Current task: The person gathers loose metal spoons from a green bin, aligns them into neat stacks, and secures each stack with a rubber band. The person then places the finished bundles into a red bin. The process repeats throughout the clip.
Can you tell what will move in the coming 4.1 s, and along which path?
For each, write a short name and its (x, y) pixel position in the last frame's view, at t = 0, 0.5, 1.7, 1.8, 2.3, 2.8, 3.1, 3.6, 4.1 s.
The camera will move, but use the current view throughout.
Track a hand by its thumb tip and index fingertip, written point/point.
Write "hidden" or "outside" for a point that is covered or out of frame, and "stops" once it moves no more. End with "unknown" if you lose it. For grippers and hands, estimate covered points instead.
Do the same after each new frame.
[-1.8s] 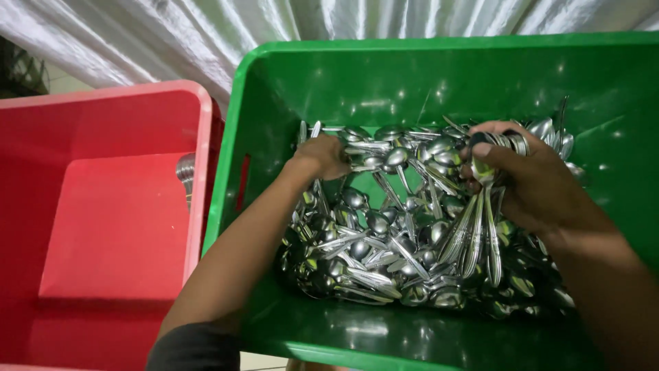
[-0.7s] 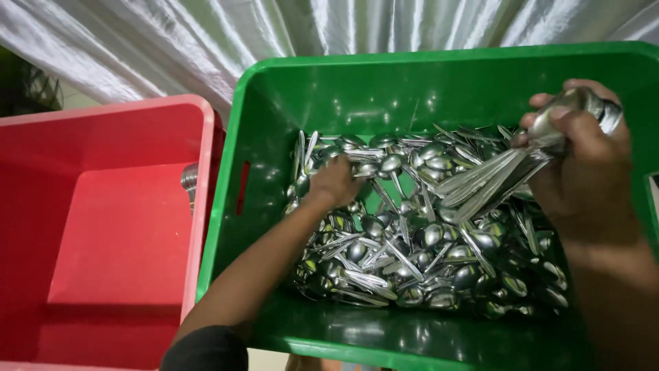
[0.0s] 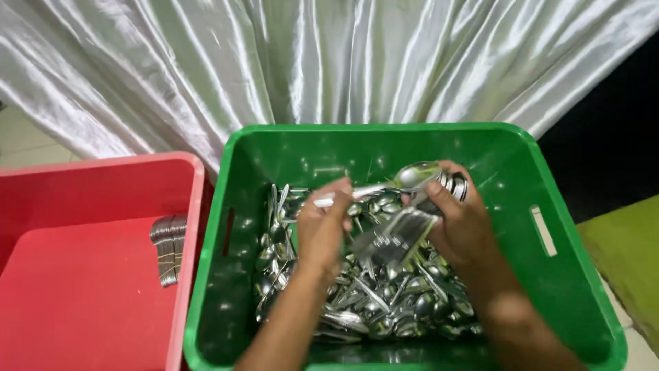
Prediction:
stack of metal spoons: (414, 214) (359, 244) (381, 275) (379, 276) (376, 270) (374, 281) (372, 282) (373, 283) (382, 291)
left hand: (350, 183)/(349, 178) (312, 249)/(302, 247) (374, 303)/(347, 305) (374, 306)/(346, 306) (363, 300)/(350, 289) (362, 306)/(360, 312) (363, 310)/(364, 322) (380, 306)/(381, 324) (377, 334)/(388, 319)
right hand: (427, 184)/(431, 167) (384, 202)/(402, 183) (385, 221)/(395, 206) (382, 223)/(391, 208) (370, 226)/(381, 211) (375, 228)/(383, 213) (370, 231)/(382, 214) (374, 237)/(383, 215) (383, 245)/(389, 222)

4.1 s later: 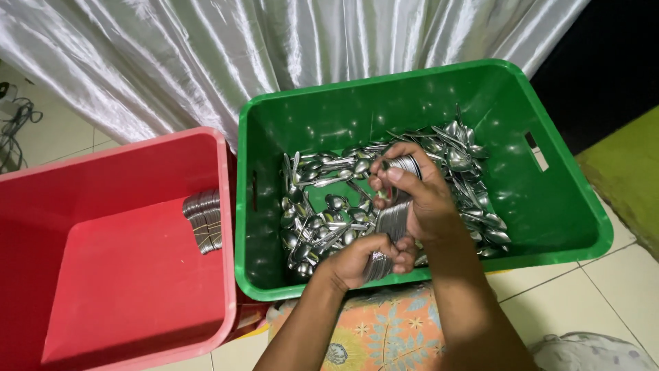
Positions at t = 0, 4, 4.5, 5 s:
yellow rubber band: hidden hidden (225, 302) (188, 241)
left hand: (394, 253)/(402, 242) (227, 291)/(233, 292) (222, 302)/(227, 287) (173, 241)/(179, 241)

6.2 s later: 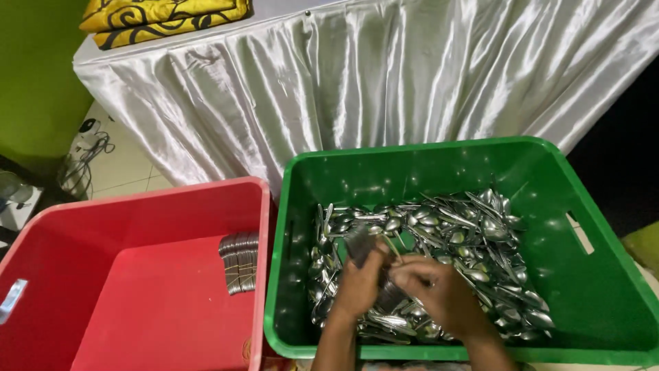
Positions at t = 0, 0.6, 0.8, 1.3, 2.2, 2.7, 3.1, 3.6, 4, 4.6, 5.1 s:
stack of metal spoons: (375, 266) (382, 277) (385, 276) (402, 280) (440, 290) (452, 305) (361, 262) (447, 328) (389, 282) (413, 295) (388, 280)
yellow rubber band: (393, 250) (427, 253) (426, 245) (431, 250) (440, 260) (435, 281) (428, 299) (416, 286) (420, 292) (420, 295) (405, 285)
left hand: (380, 249)/(390, 248) (399, 272)/(403, 268) (400, 275)/(403, 281) (428, 312)/(424, 311) (444, 322)/(440, 312) (458, 357)/(461, 340) (392, 311)/(390, 294) (431, 367)/(439, 338) (402, 328)/(396, 322) (416, 345)/(413, 338) (396, 338)/(392, 328)
right hand: (399, 281)/(392, 280) (432, 261)/(407, 230) (422, 255)/(412, 216) (389, 301)/(413, 302) (443, 275)/(454, 275) (437, 266)/(422, 265) (573, 335)/(566, 279) (404, 288)/(392, 244) (481, 318)/(499, 329) (425, 287)/(413, 229) (495, 281)/(468, 286)

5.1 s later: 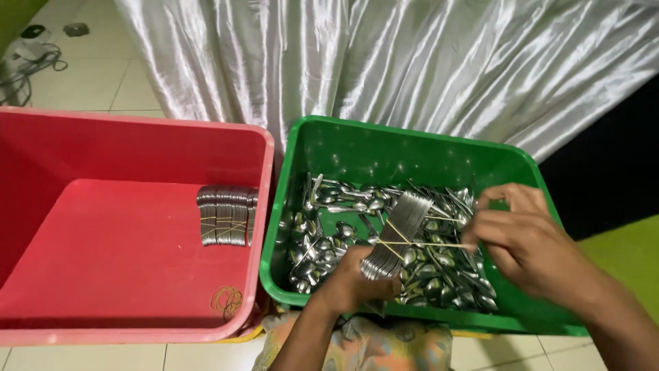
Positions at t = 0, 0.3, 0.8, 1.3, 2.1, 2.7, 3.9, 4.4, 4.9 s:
stack of metal spoons: (395, 237) (416, 251) (424, 267) (423, 268) (375, 346) (232, 309) (178, 217) (186, 220) (187, 213)
yellow rubber band: (412, 243) (430, 260) (435, 260) (434, 264) (379, 342) hidden hidden hidden hidden
left hand: (395, 289)/(391, 281) (405, 304)/(404, 289) (411, 315)/(410, 305) (417, 315)/(417, 304) (349, 366)/(357, 346) (252, 313)/(244, 287) (187, 226)/(170, 217) (192, 227)/(178, 216) (218, 170)/(208, 167)
right hand: (497, 248)/(474, 250) (531, 277)/(527, 297) (475, 268)/(466, 209) (480, 238)/(464, 216) (403, 360)/(375, 354) outside/(261, 338) unknown

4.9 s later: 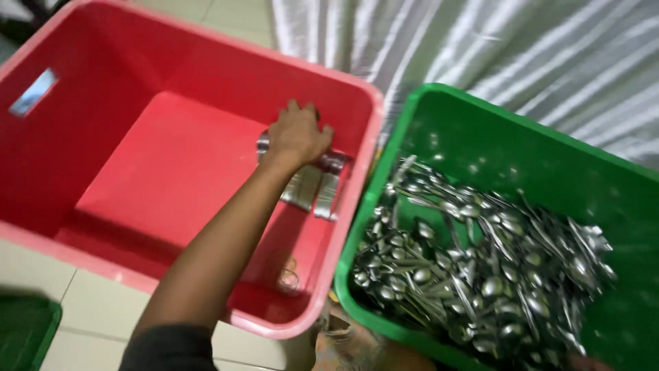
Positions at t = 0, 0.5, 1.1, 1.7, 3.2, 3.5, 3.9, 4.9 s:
small bunch of metal spoons: hidden hidden hidden (542, 236) (481, 253) (563, 230) (584, 257) (605, 255)
left hand: (324, 132)/(312, 123) (473, 215)/(464, 202) (413, 202)/(408, 187) (414, 209)/(407, 205) (430, 227)/(427, 224) (425, 224)/(420, 223) (425, 230)/(427, 215) (467, 226)/(464, 214)

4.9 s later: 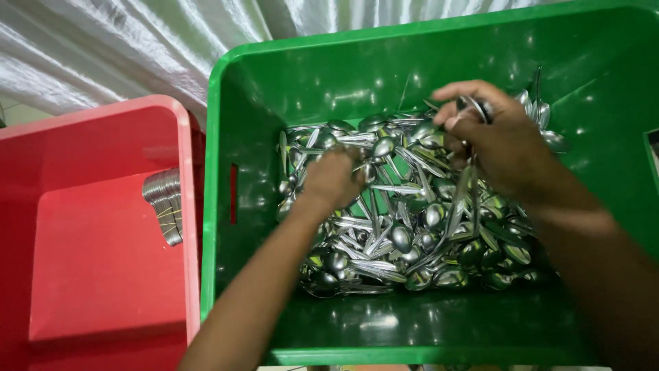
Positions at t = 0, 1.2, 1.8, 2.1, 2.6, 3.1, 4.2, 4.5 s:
small bunch of metal spoons: (468, 160) (439, 160) (456, 163) (466, 161) (469, 149) (484, 146) (458, 175) (452, 172)
left hand: (357, 176)/(354, 161) (366, 189)/(363, 174) (373, 179)/(370, 166) (339, 184)/(342, 178) (392, 167)/(398, 168) (358, 188)/(352, 163) (339, 198)/(343, 196) (352, 150)/(345, 158)
right hand: (446, 122)/(435, 100) (417, 166)/(412, 155) (445, 140)/(432, 114) (438, 141)/(432, 132) (447, 116)/(444, 110) (495, 96)/(495, 79) (432, 142)/(426, 136) (409, 157)/(417, 142)

